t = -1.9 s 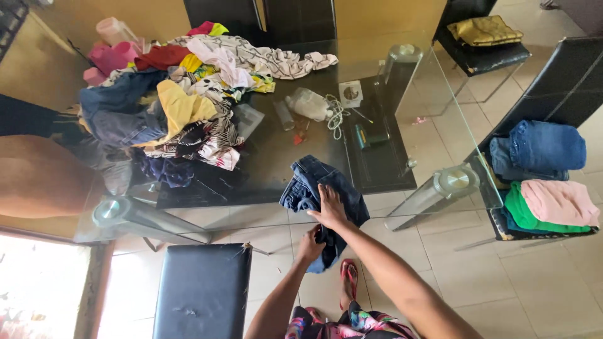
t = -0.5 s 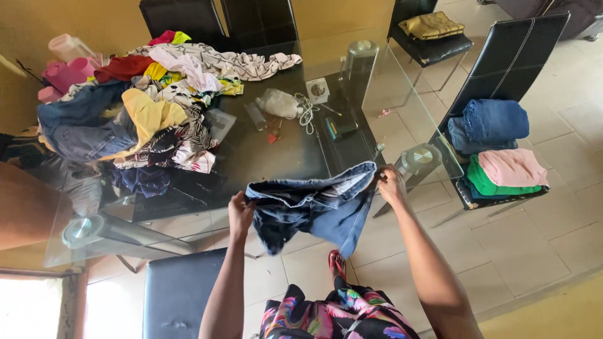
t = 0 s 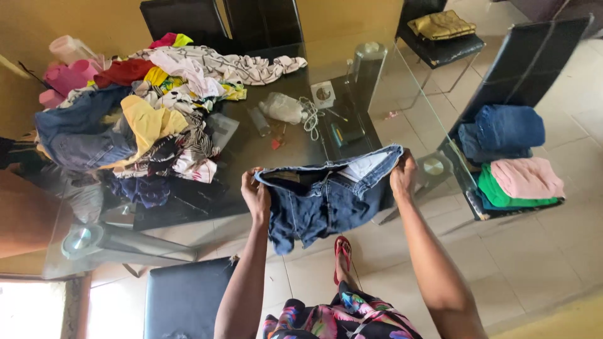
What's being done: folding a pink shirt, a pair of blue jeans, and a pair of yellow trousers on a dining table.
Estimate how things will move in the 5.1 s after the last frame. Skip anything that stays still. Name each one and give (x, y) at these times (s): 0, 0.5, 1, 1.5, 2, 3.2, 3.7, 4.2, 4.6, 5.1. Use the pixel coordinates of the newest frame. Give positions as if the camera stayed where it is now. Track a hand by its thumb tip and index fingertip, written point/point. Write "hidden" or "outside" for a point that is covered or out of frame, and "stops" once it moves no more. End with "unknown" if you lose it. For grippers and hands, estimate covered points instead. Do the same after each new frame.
dark blue denim skirt: (325, 200) (336, 161) (328, 153) (327, 146) (326, 149) (325, 140) (330, 146) (340, 131) (359, 148) (358, 160)
left hand: (263, 174)/(260, 171) (277, 112)/(270, 110) (278, 106)/(271, 108) (322, 120)/(310, 104) (303, 104)/(294, 94) (307, 118)/(298, 104) (285, 159)/(275, 159) (354, 145)/(344, 131) (358, 171)/(350, 154) (328, 200)/(320, 196)
right hand: (395, 155)/(395, 149) (370, 89)/(368, 87) (350, 96)/(353, 98) (342, 105)/(350, 101) (334, 100)/(336, 101) (319, 110)/(328, 94) (263, 147)/(278, 137) (343, 99)/(349, 104) (365, 116)/(371, 109) (371, 174)/(373, 171)

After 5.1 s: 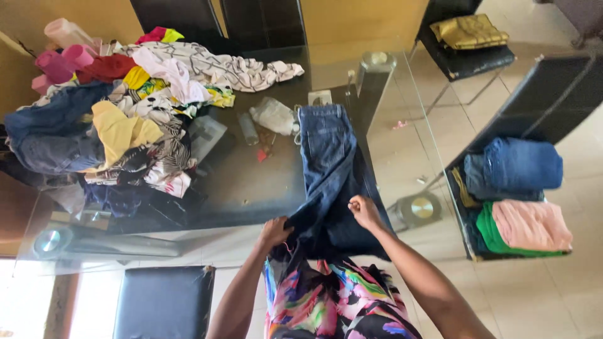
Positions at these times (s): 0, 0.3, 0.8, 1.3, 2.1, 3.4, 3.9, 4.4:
dark blue denim skirt: (334, 186) (335, 189) (342, 196) (344, 195) (344, 197) (342, 179) (338, 170) (340, 178)
left hand: (296, 227)/(289, 221) (344, 236)/(336, 230) (376, 267)/(378, 258) (323, 244)/(311, 240) (342, 259)/(324, 254) (349, 209)/(329, 188) (349, 207)/(329, 187) (347, 211)/(328, 192)
right hand: (347, 204)/(351, 201) (360, 208)/(356, 213) (378, 222)/(379, 214) (387, 230)/(389, 229) (385, 229)/(386, 213) (346, 130)/(348, 127) (308, 141)/(309, 122) (352, 189)/(357, 172)

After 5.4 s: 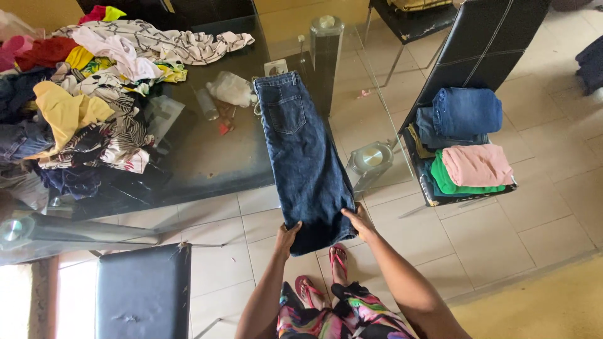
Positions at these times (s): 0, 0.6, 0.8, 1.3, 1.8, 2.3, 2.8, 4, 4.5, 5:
dark blue denim skirt: (303, 165) (302, 144) (300, 137) (301, 130) (297, 121) (293, 117) (293, 109) (282, 116) (278, 102) (279, 101)
left hand: (298, 215)/(296, 215) (275, 183)/(279, 182) (276, 169)/(266, 170) (294, 199)/(296, 174) (280, 161)/(277, 156) (279, 134)/(263, 132) (277, 128)/(266, 127) (252, 98)/(243, 108) (250, 86)/(229, 86) (270, 90)/(260, 78)
right hand: (341, 207)/(344, 205) (349, 169)/(344, 169) (337, 152)/(342, 151) (344, 192)/(327, 165) (335, 152)/(333, 147) (325, 113)/(328, 111) (314, 148)/(303, 120) (302, 94)/(309, 90) (298, 85)/(306, 74) (274, 105)/(274, 82)

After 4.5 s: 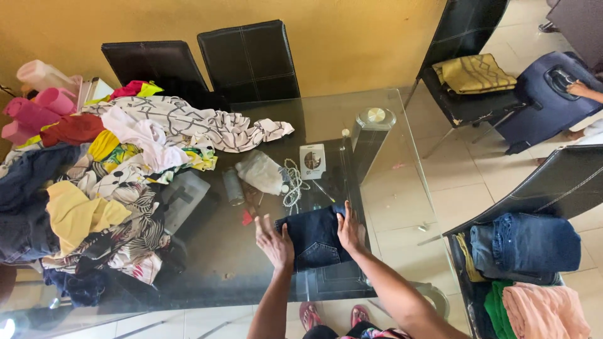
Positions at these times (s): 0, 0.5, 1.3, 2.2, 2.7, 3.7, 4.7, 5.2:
dark blue denim skirt: (313, 237) (315, 238) (319, 249) (443, 285) (540, 273) (523, 252) stops
left hand: (284, 223)/(261, 218) (306, 223)/(296, 206) (299, 236)/(300, 238) (436, 265)/(431, 263) (535, 259)/(527, 247) (538, 251)/(536, 227) (409, 284)/(394, 266) outside
right hand: (338, 214)/(348, 199) (308, 241)/(312, 214) (330, 228)/(355, 208) (492, 286)/(482, 280) (588, 265)/(585, 259) (534, 256)/(559, 228) (457, 257)/(466, 234) (304, 337)/(303, 307)

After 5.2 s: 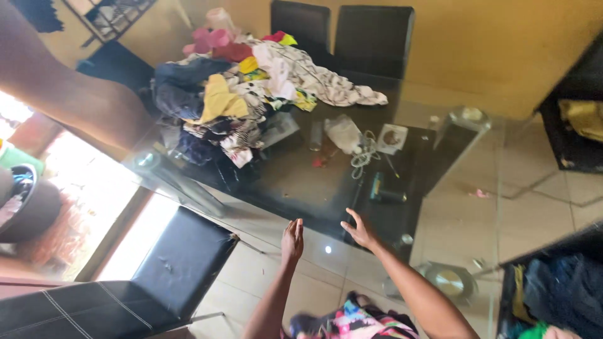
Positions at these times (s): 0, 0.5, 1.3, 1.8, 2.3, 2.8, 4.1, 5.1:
light blue jeans: (184, 87) (184, 87) (180, 74) (152, 48) (241, 116) (278, 217) (259, 236) (290, 228)
left hand: (301, 219)/(299, 217) (278, 192)/(279, 196) (203, 97)/(184, 99) (124, 45)/(125, 42) (248, 142)/(242, 145) (250, 183)/(218, 166) (256, 206)/(264, 203) (235, 183)/(241, 172)
right hand: (341, 222)/(347, 207) (308, 197)/(312, 183) (287, 184)/(287, 157) (289, 182)/(292, 156) (265, 151)/(263, 138) (308, 220)/(316, 195) (280, 251)/(280, 222) (386, 231)/(385, 225)

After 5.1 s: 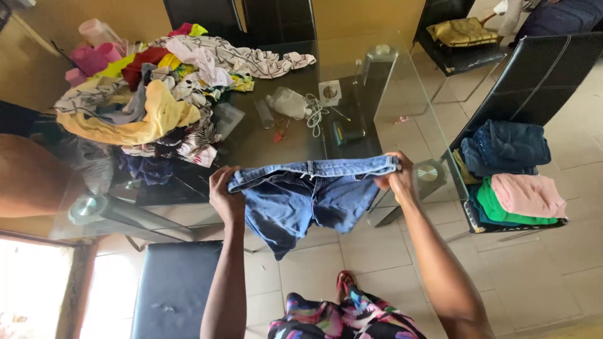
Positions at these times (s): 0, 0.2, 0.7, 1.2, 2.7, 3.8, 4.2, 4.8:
light blue jeans: (309, 198) (324, 177) (340, 131) (331, 136) (326, 131) (325, 131) (326, 138) (349, 125)
left hand: (237, 181)/(239, 167) (253, 157)/(248, 146) (274, 78)/(268, 74) (287, 89)/(281, 86) (299, 107)/(292, 94) (305, 110)/(294, 98) (278, 136)/(263, 134) (341, 109)/(333, 99)
right hand: (386, 163)/(383, 159) (404, 133)/(398, 129) (390, 60)/(396, 53) (363, 81)/(370, 79) (326, 102)/(326, 97) (322, 110)/(329, 94) (292, 126)/(296, 125) (328, 96)/(330, 98)

